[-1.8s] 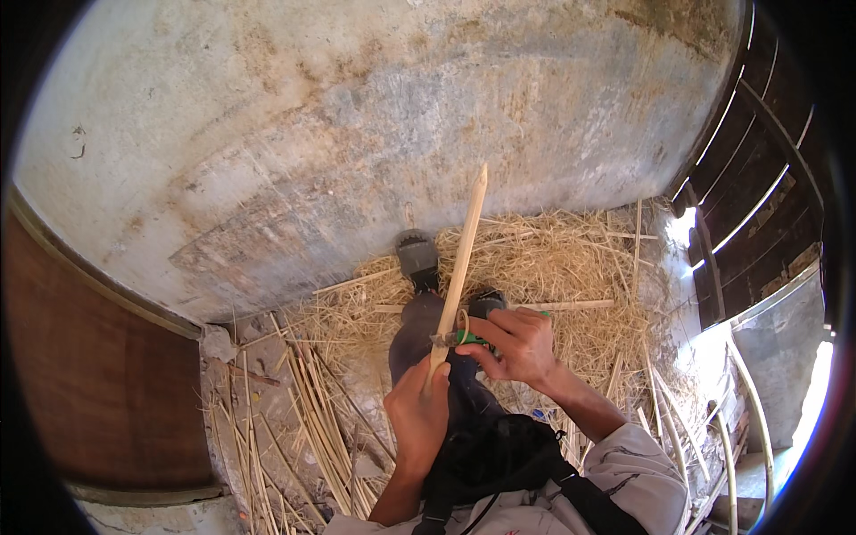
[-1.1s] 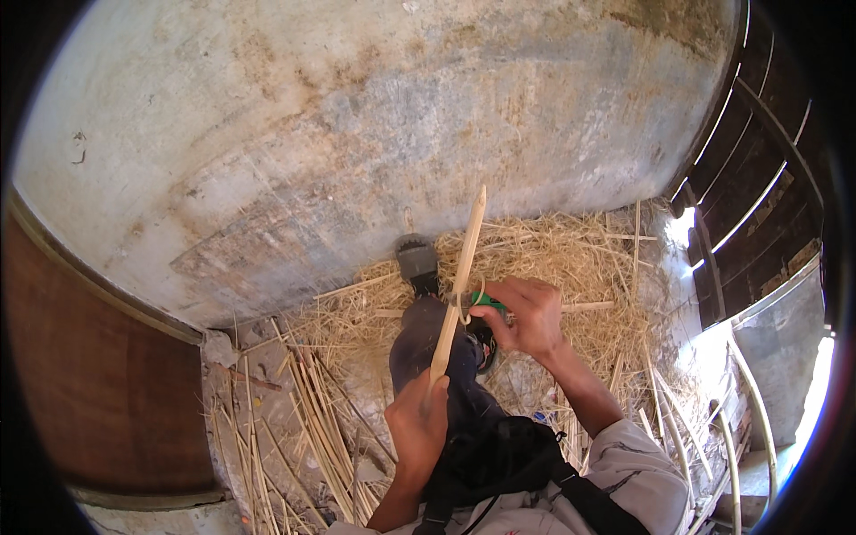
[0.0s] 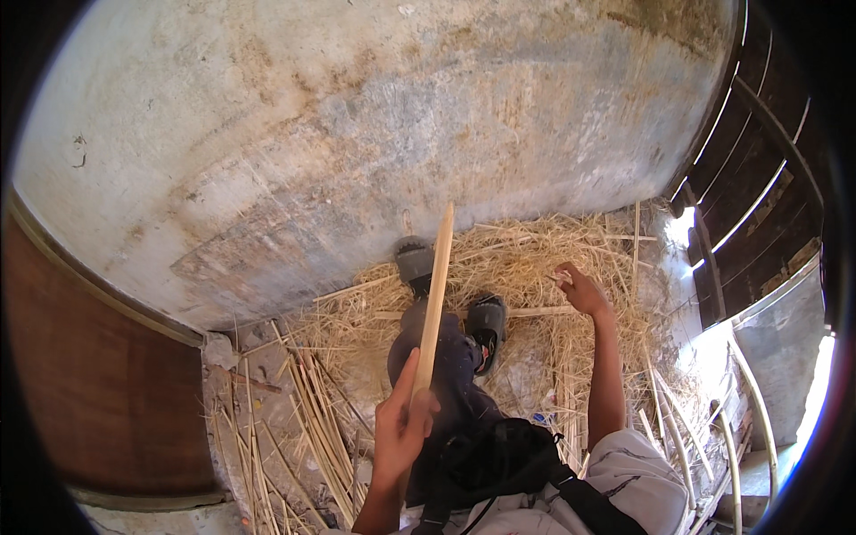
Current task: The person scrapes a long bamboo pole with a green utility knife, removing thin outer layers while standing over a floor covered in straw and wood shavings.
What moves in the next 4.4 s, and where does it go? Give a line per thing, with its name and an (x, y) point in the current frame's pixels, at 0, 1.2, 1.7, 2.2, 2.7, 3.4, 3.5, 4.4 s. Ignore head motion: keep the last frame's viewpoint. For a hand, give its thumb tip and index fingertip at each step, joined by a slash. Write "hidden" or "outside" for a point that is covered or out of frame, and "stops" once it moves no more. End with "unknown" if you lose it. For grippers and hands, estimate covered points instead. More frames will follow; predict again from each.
pointed bamboo strip: (433, 310) (476, 303) (461, 297) (459, 297) (455, 320) (444, 302) (445, 300) (488, 346)
green utility knife: hidden (513, 289) (503, 309) (494, 327) (507, 276) (478, 344) (476, 346) (538, 222)
left hand: (426, 394)/(413, 355) (455, 382)/(465, 370) (448, 370)/(453, 376) (447, 367)/(451, 373) (446, 392)/(452, 397) (432, 373)/(444, 389) (431, 368)/(443, 387) (458, 410)/(460, 422)
right hand: (557, 280)/(558, 267) (484, 294)/(463, 281) (481, 323)/(482, 295) (474, 343)/(479, 318) (489, 278)/(496, 259) (461, 358)/(469, 335) (462, 361)/(469, 339) (523, 221)/(526, 224)

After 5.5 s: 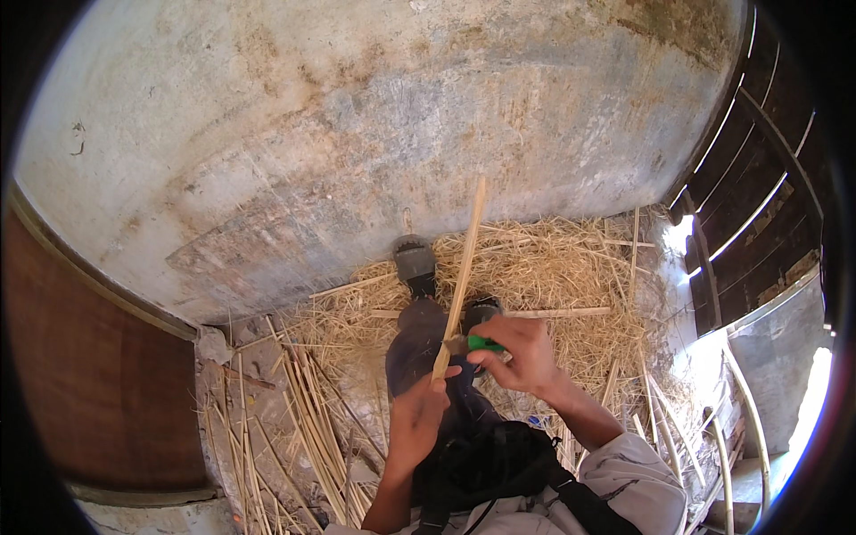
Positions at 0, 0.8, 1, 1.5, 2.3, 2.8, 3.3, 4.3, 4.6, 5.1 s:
pointed bamboo strip: (460, 292) (447, 285) (445, 284) (463, 327) (463, 284) (454, 293) (464, 283) (476, 310) (494, 313) (492, 302)
green utility knife: (484, 344) (469, 347) (468, 345) (579, 219) (483, 343) (528, 273) (484, 347) (553, 242) (527, 287) (531, 283)
left hand: (439, 384)/(455, 373) (437, 379)/(438, 365) (435, 380)/(436, 365) (447, 402)/(446, 386) (451, 381)/(447, 364) (441, 389)/(451, 371) (448, 378)/(451, 363) (444, 394)/(456, 383) (454, 385)/(472, 380) (460, 369)/(470, 356)
right hand: (466, 356)/(474, 334) (456, 361)/(465, 339) (454, 360)/(464, 336) (560, 220)/(556, 219) (472, 350)/(479, 329) (529, 278)/(520, 277) (470, 363)/(480, 340) (553, 231)/(535, 231) (503, 285)/(489, 282) (505, 277)/(483, 279)

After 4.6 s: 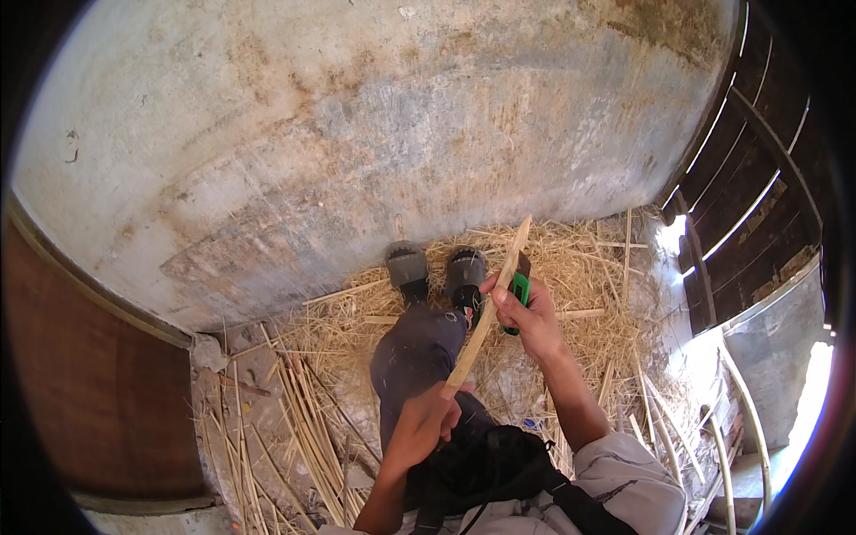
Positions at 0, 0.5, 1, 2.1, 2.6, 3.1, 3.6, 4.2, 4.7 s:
pointed bamboo strip: (486, 318) (483, 308) (481, 300) (460, 266) (454, 276) (460, 329) (471, 298) (477, 290) (472, 289)
green utility knife: (518, 292) (521, 288) (521, 280) (474, 339) (476, 329) (573, 205) (517, 289) stops
left hand: (447, 390)/(465, 385) (453, 374)/(463, 362) (459, 377)/(447, 337) (437, 367)/(429, 343) (435, 378)/(428, 357) (430, 407)/(425, 390) (435, 390)/(451, 381) (448, 378)/(436, 341) (447, 376)/(435, 339)
right hand: (494, 291)/(481, 288) (495, 283)/(475, 285) (498, 271)/(471, 276) (460, 354)/(464, 332) (466, 330)/(470, 309) (550, 203)/(552, 207) (480, 293)/(470, 283) (481, 295)/(470, 281) (481, 299)/(467, 276)

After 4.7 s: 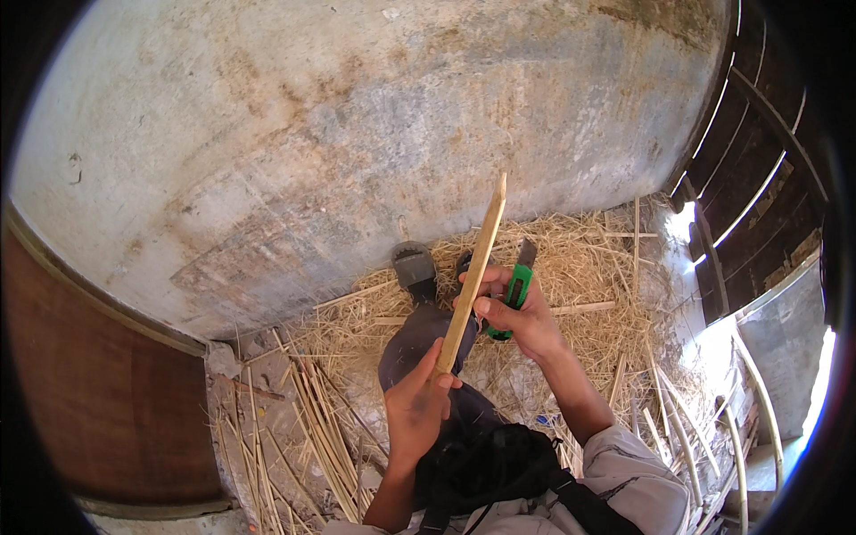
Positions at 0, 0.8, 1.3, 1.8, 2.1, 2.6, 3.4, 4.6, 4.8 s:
pointed bamboo strip: (469, 289) (441, 283) (446, 317) (417, 312) (435, 287) (448, 304) (460, 316) (459, 278) (452, 278)
green utility knife: (516, 288) (466, 344) (498, 256) (512, 278) (458, 354) (478, 318) (536, 242) (470, 360) (465, 358)
left hand: (448, 377)/(435, 340) (434, 369)/(429, 350) (435, 392)/(435, 377) (415, 385)/(430, 368) (421, 380)/(434, 362) (435, 388)/(437, 369) (442, 392)/(432, 376) (431, 375)/(427, 370) (431, 375)/(426, 371)
right hand: (477, 299)/(463, 276) (459, 358)/(464, 335) (489, 253)/(494, 237) (501, 283)/(498, 275) (449, 369)/(456, 345) (465, 333)/(475, 311) (534, 248)/(528, 245) (458, 379)/(459, 351) (457, 378)/(456, 347)

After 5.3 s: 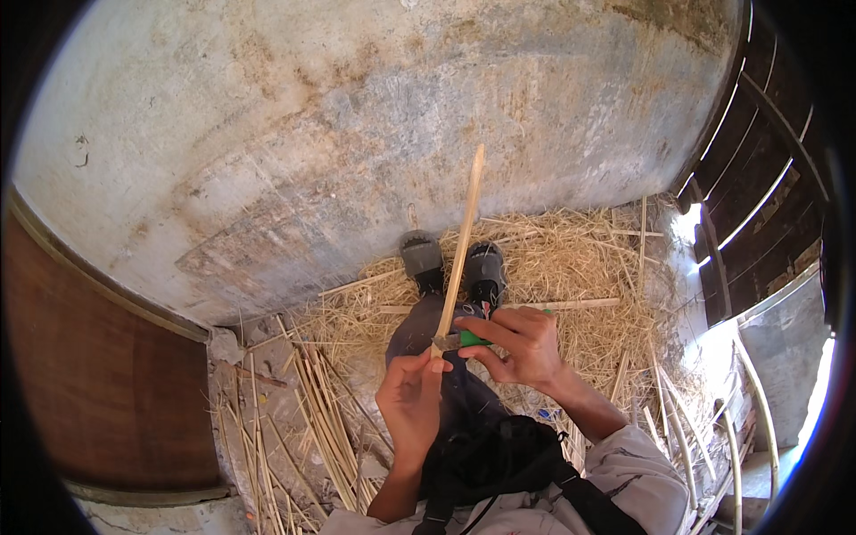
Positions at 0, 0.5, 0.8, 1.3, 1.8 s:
pointed bamboo strip: (457, 267) (446, 285) (457, 268) (460, 273) (476, 326)
green utility knife: (475, 338) (546, 263) (480, 340) (477, 335) (571, 219)
left hand: (437, 364)/(433, 358) (435, 376)/(430, 371) (437, 367)/(431, 364) (441, 372)/(434, 367) (445, 401)/(441, 400)
right hand: (462, 356)/(463, 325) (524, 266)/(529, 246) (467, 355)/(467, 326) (463, 350)/(467, 321) (548, 217)/(557, 207)

